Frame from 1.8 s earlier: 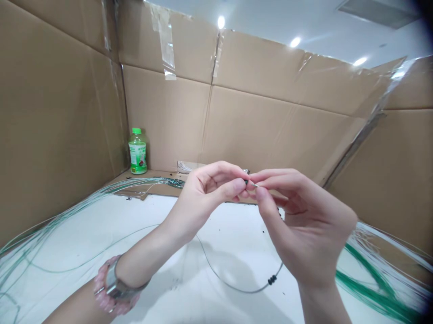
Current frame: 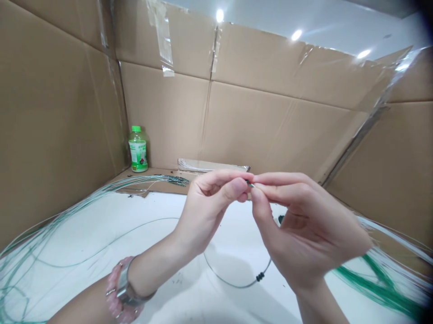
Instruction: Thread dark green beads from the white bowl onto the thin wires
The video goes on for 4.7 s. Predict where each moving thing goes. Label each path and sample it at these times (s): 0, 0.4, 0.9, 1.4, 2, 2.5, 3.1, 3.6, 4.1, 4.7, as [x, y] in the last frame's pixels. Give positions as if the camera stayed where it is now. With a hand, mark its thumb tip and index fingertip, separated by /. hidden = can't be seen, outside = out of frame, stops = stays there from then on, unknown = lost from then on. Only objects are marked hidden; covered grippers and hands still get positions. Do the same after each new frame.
thin green and white wire pair with beads: [237, 287] [234, 286] [238, 286] [231, 287] [232, 288] [232, 285] [230, 282] [229, 279] [231, 288] [231, 288]
left hand: [254, 176]/[252, 180] [255, 180]/[255, 180] [251, 181]/[254, 183] [252, 182]/[257, 183] [249, 182]/[255, 184] [246, 181]/[250, 180] [242, 184]/[249, 182] [245, 187]/[255, 188] [243, 192]/[258, 198] [244, 190]/[255, 192]
right hand: [253, 196]/[253, 201] [253, 195]/[257, 198] [254, 195]/[250, 205] [253, 198]/[253, 206] [249, 194]/[246, 200] [251, 195]/[250, 197] [250, 196]/[249, 198] [253, 194]/[251, 202] [265, 196]/[260, 212] [262, 191]/[252, 207]

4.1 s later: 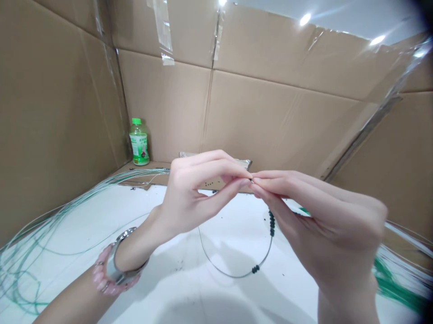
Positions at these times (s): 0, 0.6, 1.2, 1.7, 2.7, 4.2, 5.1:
left hand: [245, 184]/[262, 189] [247, 182]/[258, 183] [245, 177]/[258, 177] [247, 174]/[251, 177] [246, 176]/[250, 177] [253, 175]/[253, 179] [257, 179]/[259, 184]
right hand: [269, 188]/[263, 203] [266, 182]/[255, 198] [257, 183]/[254, 193] [258, 181]/[251, 187] [262, 186]/[259, 169] [264, 180]/[301, 147] [260, 187]/[276, 146]

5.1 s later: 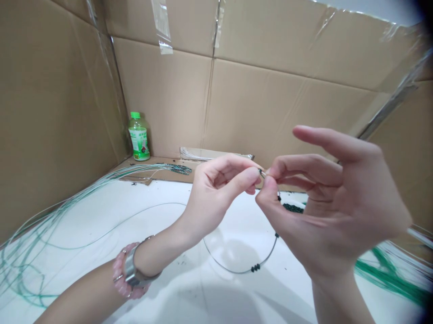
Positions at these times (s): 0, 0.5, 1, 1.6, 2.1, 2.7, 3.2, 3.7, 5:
thin green and white wire pair with beads: [234, 273] [236, 271] [230, 272] [236, 258] [226, 261] [247, 268] [266, 317] outside [270, 318]
dark green bead: [260, 171] [258, 170] [249, 162] [250, 163] hidden hidden hidden hidden hidden
left hand: [265, 171]/[266, 177] [264, 172]/[266, 175] [251, 162]/[256, 165] [249, 160]/[249, 167] [248, 169]/[246, 176] [267, 198]/[258, 187] unknown
right hand: [267, 180]/[290, 131] [263, 185]/[298, 130] [256, 176]/[308, 125] [251, 176]/[266, 149] [246, 177]/[242, 176] [306, 215]/[311, 220] [360, 287]/[357, 288] [369, 307]/[366, 308] [365, 316]/[369, 317]

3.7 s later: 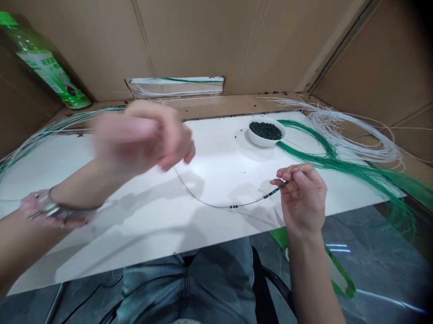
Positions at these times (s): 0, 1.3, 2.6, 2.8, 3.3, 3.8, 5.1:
thin green and white wire pair with beads: [213, 206] [220, 202] [174, 205] [173, 205] [174, 206] [174, 206] [171, 206]
dark green bead: hidden [237, 135] [181, 153] [181, 155] [183, 155] stops
right hand: [293, 173]/[293, 175] [294, 183]/[295, 182] [186, 157]/[184, 159] [185, 157]/[184, 159] [188, 159]/[186, 161] stops

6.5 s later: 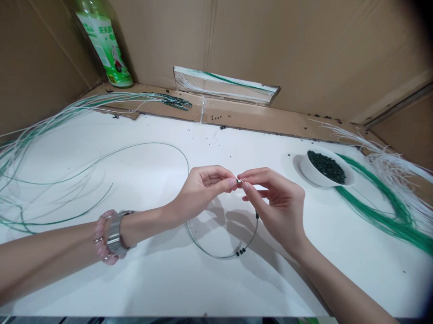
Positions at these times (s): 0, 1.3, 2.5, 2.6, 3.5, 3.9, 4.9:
thin green and white wire pair with beads: [218, 257] [215, 260] [221, 262] [222, 259] [235, 268] [253, 256] hidden
left hand: [240, 181]/[237, 186] [240, 187]/[237, 192] [237, 183]/[233, 191] [244, 172]/[236, 182] unknown
right hand: [243, 185]/[241, 189] [252, 189]/[247, 198] [244, 192]/[240, 194] [246, 183]/[241, 189] [269, 181]/[260, 185] [310, 161]/[301, 171] unknown

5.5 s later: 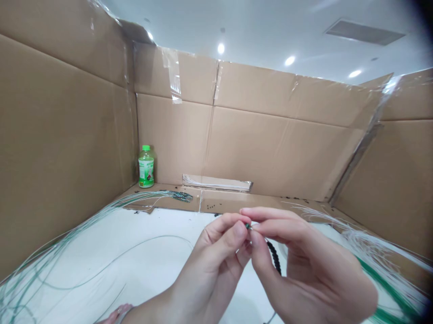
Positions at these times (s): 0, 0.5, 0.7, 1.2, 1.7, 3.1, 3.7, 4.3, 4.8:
thin green and white wire pair with beads: [271, 319] [273, 318] [256, 319] [215, 320] [246, 311] outside outside [232, 319] [227, 317]
dark green bead: [248, 226] [247, 226] [248, 226] [248, 224] hidden [248, 235] [243, 231] [237, 227] hidden
left hand: [254, 220]/[248, 229] [251, 219]/[247, 228] [251, 218]/[249, 227] [253, 221]/[252, 226] [253, 225]/[257, 226] [244, 232]/[256, 236] [243, 243]/[254, 248] [237, 222]/[229, 242] [226, 216]/[220, 229]
right hand: [255, 235]/[251, 239] [251, 233]/[250, 240] [252, 233]/[251, 239] [250, 234]/[250, 237] [263, 231]/[254, 235] [248, 236]/[261, 241] [244, 240]/[262, 241] [237, 230]/[243, 229] [230, 232]/[238, 237]

